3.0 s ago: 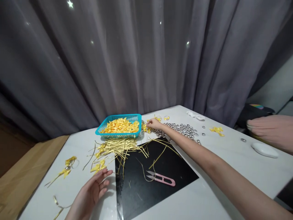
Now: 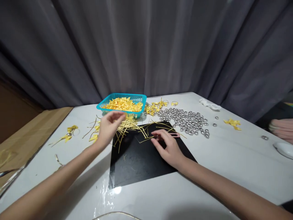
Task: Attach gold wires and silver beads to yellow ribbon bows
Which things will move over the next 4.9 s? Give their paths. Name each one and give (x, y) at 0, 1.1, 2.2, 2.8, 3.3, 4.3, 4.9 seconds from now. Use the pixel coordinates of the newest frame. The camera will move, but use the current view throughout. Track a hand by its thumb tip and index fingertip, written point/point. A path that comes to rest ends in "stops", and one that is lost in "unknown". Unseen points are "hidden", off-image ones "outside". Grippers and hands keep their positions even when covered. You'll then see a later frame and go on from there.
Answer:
yellow ribbon bow: hidden (135, 145) (138, 157) (138, 156) (139, 154) (138, 150) (140, 151)
left hand: (126, 116)/(125, 115) (137, 147)/(134, 156) (137, 153)/(136, 157) (135, 151)/(134, 156) (135, 152)/(134, 157) (136, 149)/(135, 153) (136, 149)/(135, 148)
right hand: (152, 139)/(151, 134) (141, 150)/(136, 150) (139, 153)/(142, 153) (140, 152)/(143, 154) (141, 150)/(144, 153) (137, 151)/(138, 147) (136, 156)/(141, 157)

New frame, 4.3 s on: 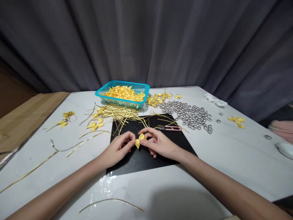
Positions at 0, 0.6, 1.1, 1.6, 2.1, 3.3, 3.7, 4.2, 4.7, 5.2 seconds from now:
yellow ribbon bow: (139, 141) (140, 142) (139, 142) (141, 143) (142, 136) hidden hidden (134, 138) (130, 138) (130, 138)
thin gold wire: (152, 129) (152, 129) (152, 129) (152, 129) (152, 129) (147, 131) (144, 132) (144, 135) (139, 133) (138, 133)
left hand: (137, 140)/(135, 144) (137, 140)/(135, 139) (136, 140)/(137, 139) (136, 141)/(136, 145) (138, 141)/(137, 142) (142, 133)/(142, 133) (142, 133)/(140, 135) (133, 138)/(135, 141) (121, 137)/(123, 139) (117, 140)/(119, 141)
right hand: (138, 142)/(139, 138) (137, 147)/(141, 148) (141, 138)/(143, 139) (142, 138)/(144, 140) (136, 142)/(142, 135) (152, 129)/(150, 130) (144, 137)/(141, 133) (152, 133)/(149, 133) (155, 127)/(155, 129) (155, 127)/(155, 129)

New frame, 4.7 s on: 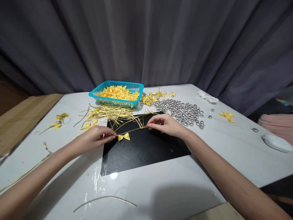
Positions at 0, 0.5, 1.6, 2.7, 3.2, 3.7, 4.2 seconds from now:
thin gold wire: (132, 131) (131, 131) (126, 142) (133, 151) (126, 129) stops
left hand: (114, 136)/(117, 138) (111, 139)/(113, 140) (119, 142)/(121, 144) (119, 138)/(121, 140) (114, 132)/(115, 134) (105, 133)/(106, 135) (105, 134)/(106, 136)
right hand: (148, 125)/(148, 127) (148, 125)/(148, 127) (123, 151)/(119, 136) (130, 140)/(132, 139) (140, 127)/(139, 130) (145, 124)/(145, 124) (146, 123)/(146, 124)

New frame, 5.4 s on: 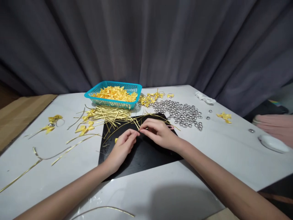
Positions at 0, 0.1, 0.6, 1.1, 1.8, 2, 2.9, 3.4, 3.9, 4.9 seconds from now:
left hand: (139, 132)/(138, 137) (139, 132)/(138, 137) (138, 131)/(140, 130) (137, 132)/(138, 120) (138, 131)/(137, 134) (137, 131)/(137, 134) (140, 136)/(139, 135) (138, 135)/(140, 139) (138, 134)/(140, 138) (138, 134)/(139, 136)
right hand: (141, 130)/(140, 133) (142, 129)/(140, 132) (137, 137)/(135, 131) (133, 139)/(133, 138) (140, 131)/(140, 133) (140, 133)/(138, 135) (140, 134)/(138, 135) (137, 135)/(139, 135) stops

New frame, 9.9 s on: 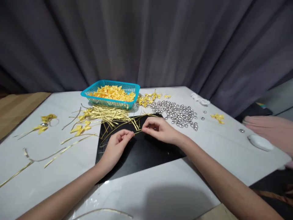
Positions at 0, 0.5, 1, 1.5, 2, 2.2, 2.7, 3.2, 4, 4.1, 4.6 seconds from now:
left hand: (136, 133)/(134, 138) (141, 135)/(141, 137) (136, 135)/(138, 134) (139, 137)/(137, 139) (136, 134)/(135, 136) (136, 133)/(135, 137) (136, 134)/(134, 139) (134, 134)/(130, 134) (136, 134)/(136, 136) (136, 134)/(137, 137) (136, 134)/(135, 139)
right hand: (142, 130)/(143, 132) (141, 133)/(142, 135) (140, 135)/(139, 138) (138, 133)/(138, 136) (134, 135)/(135, 134) (134, 135)/(135, 135) (133, 134)/(136, 136) (135, 134)/(136, 136) (135, 133)/(137, 135) (136, 133)/(137, 136) (139, 135)/(137, 136)

